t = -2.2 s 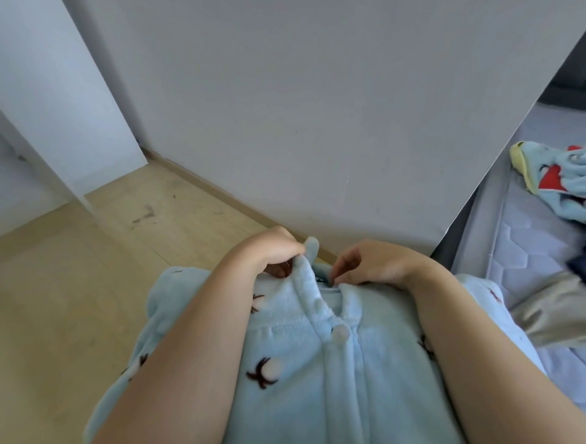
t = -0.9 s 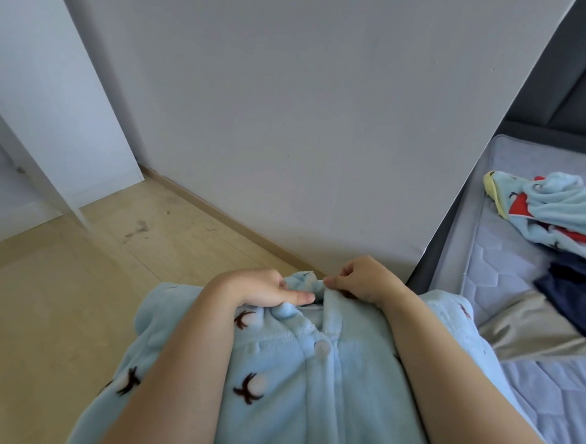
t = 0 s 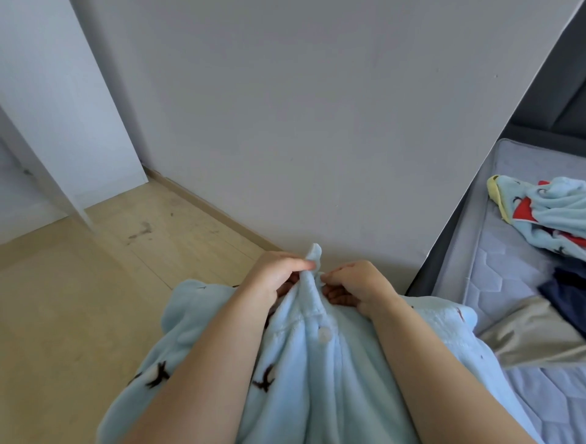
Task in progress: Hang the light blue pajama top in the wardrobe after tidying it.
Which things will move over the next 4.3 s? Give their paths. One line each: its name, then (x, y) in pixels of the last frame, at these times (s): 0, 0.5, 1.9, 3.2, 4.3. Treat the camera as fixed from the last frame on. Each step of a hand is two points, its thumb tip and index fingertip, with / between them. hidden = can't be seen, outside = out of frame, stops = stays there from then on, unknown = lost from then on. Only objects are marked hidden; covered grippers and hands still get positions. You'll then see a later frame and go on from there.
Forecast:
light blue pajama top: (320, 371) (317, 377) (316, 381) (318, 348) (315, 355)
left hand: (318, 267)/(313, 271) (307, 267)/(300, 279) (316, 284)/(312, 281) (309, 248)/(310, 251) (301, 266)/(303, 272)
right hand: (320, 281)/(322, 283) (318, 290)/(317, 290) (317, 294)/(318, 287) (317, 260)/(310, 255) (315, 277)/(327, 281)

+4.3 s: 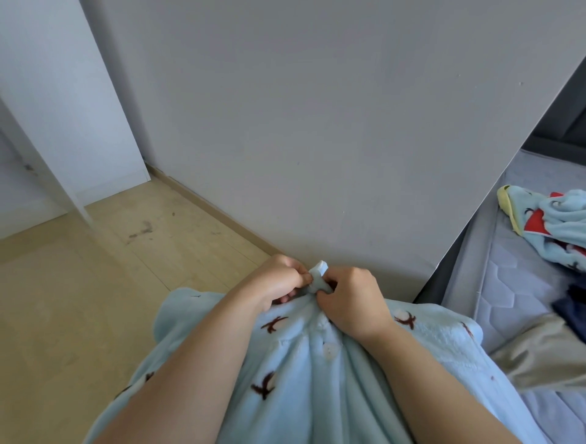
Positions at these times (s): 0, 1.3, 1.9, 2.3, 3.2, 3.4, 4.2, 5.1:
light blue pajama top: (322, 375) (323, 386) (325, 387) (324, 388) (322, 387) (320, 373) (351, 223) (327, 125)
left hand: (308, 277)/(310, 284) (312, 289)/(309, 294) (311, 284)/(312, 286) (309, 290)/(309, 292) (311, 281)/(311, 285) (291, 264)/(296, 269) outside unknown
right hand: (323, 290)/(337, 296) (317, 303)/(341, 305) (308, 290)/(317, 294) (322, 299)/(323, 301) (320, 291)/(329, 312) (333, 281)/(345, 284) outside outside

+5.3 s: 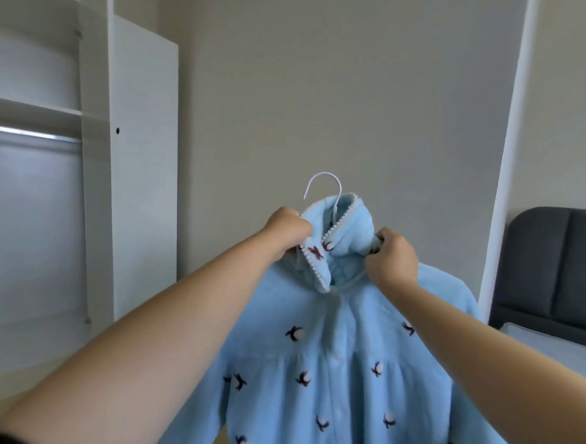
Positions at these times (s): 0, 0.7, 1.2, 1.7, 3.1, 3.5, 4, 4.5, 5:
light blue pajama top: (334, 352) (341, 371) (317, 374) (322, 385) (333, 381) (308, 372) (273, 302) (215, 232) (65, 212)
white wire hanger: (336, 206) (344, 227) (348, 244) (348, 261) (299, 253) (303, 266) (267, 227) (194, 146) (88, 98)
left hand: (305, 230)/(308, 232) (320, 276)/(305, 276) (315, 264)/(303, 264) (312, 269)/(305, 264) (273, 281)/(274, 264) (273, 281)/(277, 266) (233, 243)/(234, 236) (173, 166)/(174, 168) (72, 103)/(63, 114)
right hand: (381, 256)/(375, 249) (387, 274)/(374, 262) (384, 256)/(377, 257) (398, 250)/(394, 263) (350, 287)/(352, 279) (314, 277)/(319, 262) (278, 235)/(280, 230) (198, 153)/(201, 157) (83, 109)/(79, 115)

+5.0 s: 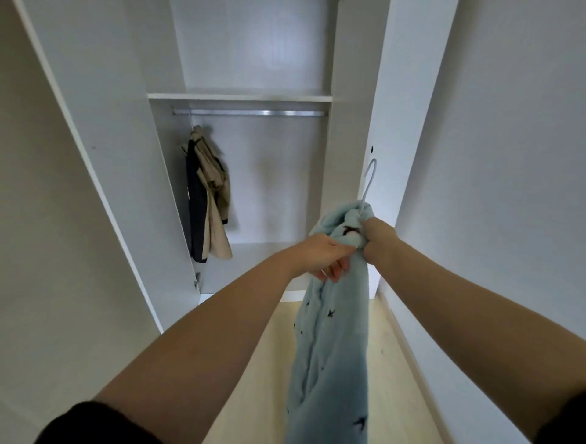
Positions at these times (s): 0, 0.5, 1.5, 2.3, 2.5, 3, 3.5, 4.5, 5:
light blue pajama top: (331, 330) (269, 243) (213, 184) (222, 183) (225, 187) (225, 187) (225, 187) hidden hidden
white wire hanger: (364, 194) (287, 142) (220, 116) (217, 120) (218, 120) (218, 120) (218, 120) hidden hidden
left hand: (356, 247)/(347, 269) (267, 183)/(263, 190) (210, 135)/(212, 142) (218, 143)/(217, 145) (229, 143)/(227, 132) (262, 155)/(259, 140) (304, 182)/(305, 162) outside outside
right hand: (357, 208)/(352, 220) (275, 164)/(277, 165) (227, 134)/(225, 136) (233, 140)/(232, 141) (241, 134)/(242, 133) (273, 151)/(277, 141) (321, 180)/(330, 167) outside outside

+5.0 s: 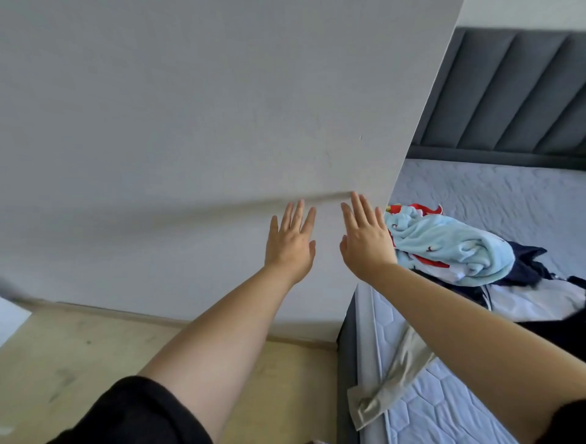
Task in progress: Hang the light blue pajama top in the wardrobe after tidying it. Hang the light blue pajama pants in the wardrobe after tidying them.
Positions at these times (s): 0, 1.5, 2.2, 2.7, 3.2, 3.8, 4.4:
light blue pajama pants: (451, 245) (451, 245) (451, 245) (451, 245) (451, 245) (432, 291) (420, 330)
beige garment: (401, 371) (433, 359) (455, 374) (433, 346) (422, 333) (412, 340) (387, 407)
left hand: (312, 237)/(310, 205) (416, 369)/(416, 350) (429, 366)/(435, 371) (410, 343)/(404, 326) (404, 345)/(404, 316) (400, 340)/(398, 317) (389, 355)/(385, 343)
right hand: (347, 235)/(346, 200) (441, 383)/(440, 360) (460, 380)/(455, 380) (461, 333)/(466, 316) (460, 267)/(459, 244) (431, 333)/(432, 336) (425, 324)/(437, 300)

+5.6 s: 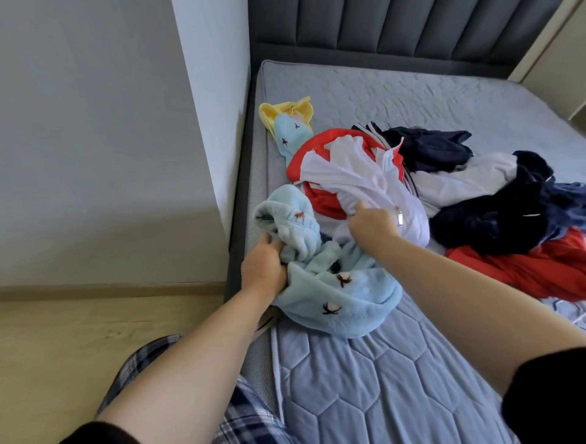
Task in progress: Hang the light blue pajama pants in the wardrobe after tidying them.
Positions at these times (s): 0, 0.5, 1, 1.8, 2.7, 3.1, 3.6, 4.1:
light blue pajama pants: (325, 275) (315, 256) (295, 204) hidden hidden hidden hidden outside
red and white jacket: (359, 183) (421, 216) (479, 214) hidden hidden hidden hidden hidden
left hand: (289, 243)/(288, 237) (273, 237)/(277, 219) (238, 113)/(237, 95) unknown
right hand: (365, 224)/(357, 217) (364, 237)/(355, 228) (267, 92)/(265, 93) unknown

